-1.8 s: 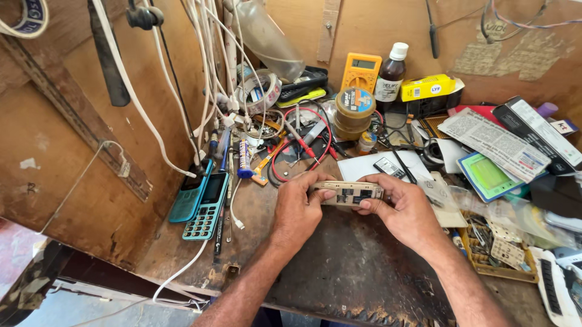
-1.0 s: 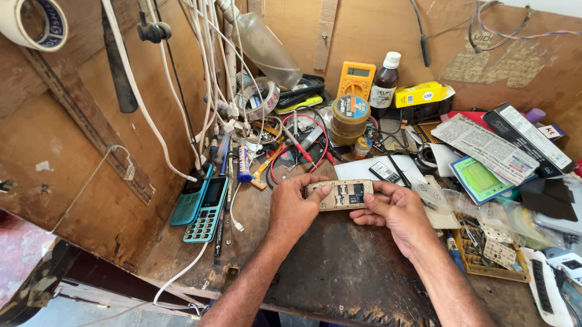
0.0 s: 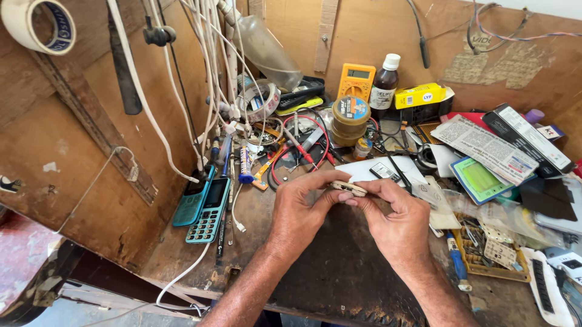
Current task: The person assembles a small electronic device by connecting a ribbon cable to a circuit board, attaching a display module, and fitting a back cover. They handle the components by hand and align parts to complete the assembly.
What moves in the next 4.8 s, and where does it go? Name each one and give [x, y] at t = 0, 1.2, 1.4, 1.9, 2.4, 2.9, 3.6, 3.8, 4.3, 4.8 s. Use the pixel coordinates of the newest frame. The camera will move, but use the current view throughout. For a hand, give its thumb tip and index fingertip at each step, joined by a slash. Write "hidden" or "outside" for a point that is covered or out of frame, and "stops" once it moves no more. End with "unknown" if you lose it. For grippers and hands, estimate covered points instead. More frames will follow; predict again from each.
beige keypad phone body: [348, 189] [334, 198] [336, 197] [352, 202] [350, 199] [362, 205] [349, 185] [360, 205] stops
left hand: [341, 195]/[343, 178] [319, 198]/[326, 189] [316, 198]/[329, 188] [324, 200]/[336, 186] [322, 193]/[332, 182] [342, 203]/[354, 192] [340, 186]/[343, 179] [354, 204]/[357, 201] [354, 214]/[359, 204] [348, 218]/[354, 204]
right hand: [355, 197]/[356, 186] [338, 203]/[340, 195] [340, 204]/[340, 194] [361, 211]/[364, 198] [365, 212]/[371, 193] [370, 210]/[371, 204] [378, 200]/[375, 188] [370, 201]/[366, 193] [376, 199]/[382, 174] [376, 199]/[381, 174]

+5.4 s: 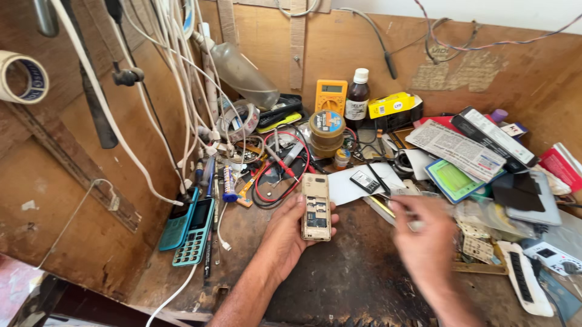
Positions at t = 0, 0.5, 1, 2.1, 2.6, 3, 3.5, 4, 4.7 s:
beige keypad phone body: [316, 207] [320, 207] [322, 209] [315, 208] [309, 207] [306, 207] [306, 206] [333, 222] [335, 227]
beige phone back cover: [411, 188] [410, 205] [431, 212] [332, 205] [329, 206] [315, 206] [308, 209] [331, 224] [332, 229]
left hand: [301, 196]/[319, 190] [302, 200]/[323, 190] [309, 201]/[327, 193] [324, 207]/[326, 192] [289, 188]/[313, 186] [286, 195]/[309, 181] [299, 199]/[305, 185] [334, 216]/[344, 196] [336, 219]/[340, 193]
right hand: [391, 207]/[393, 201] [408, 235]/[417, 222] [444, 217]/[442, 207] [354, 198]/[351, 175] [347, 222]/[348, 187] [312, 222]/[329, 192] [305, 238]/[318, 194] [352, 187]/[342, 184] [348, 199]/[344, 193]

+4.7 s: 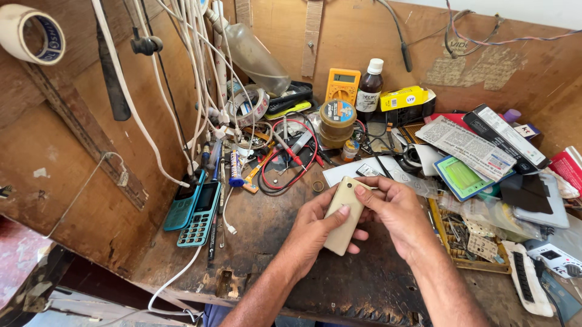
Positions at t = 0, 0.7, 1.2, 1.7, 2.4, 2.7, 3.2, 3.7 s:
beige keypad phone body: [343, 216] [334, 206] [330, 198] [332, 200] [347, 210] [355, 196] [407, 169] [451, 128]
beige phone back cover: [345, 216] [341, 206] [341, 200] [338, 200] [349, 210] [354, 195] [406, 172] hidden
left hand: [346, 208]/[350, 183] [330, 197]/[339, 179] [327, 190]/[337, 172] [329, 192]/[338, 173] [348, 211]/[338, 182] [345, 217]/[342, 194] [363, 194]/[358, 151] [372, 197]/[356, 167]
right hand: [358, 189]/[354, 184] [335, 248]/[345, 167] [334, 241]/[350, 161] [333, 239]/[342, 164] [361, 181]/[354, 183] [380, 171]/[367, 173] [427, 165]/[420, 163] [470, 127]/[474, 120]

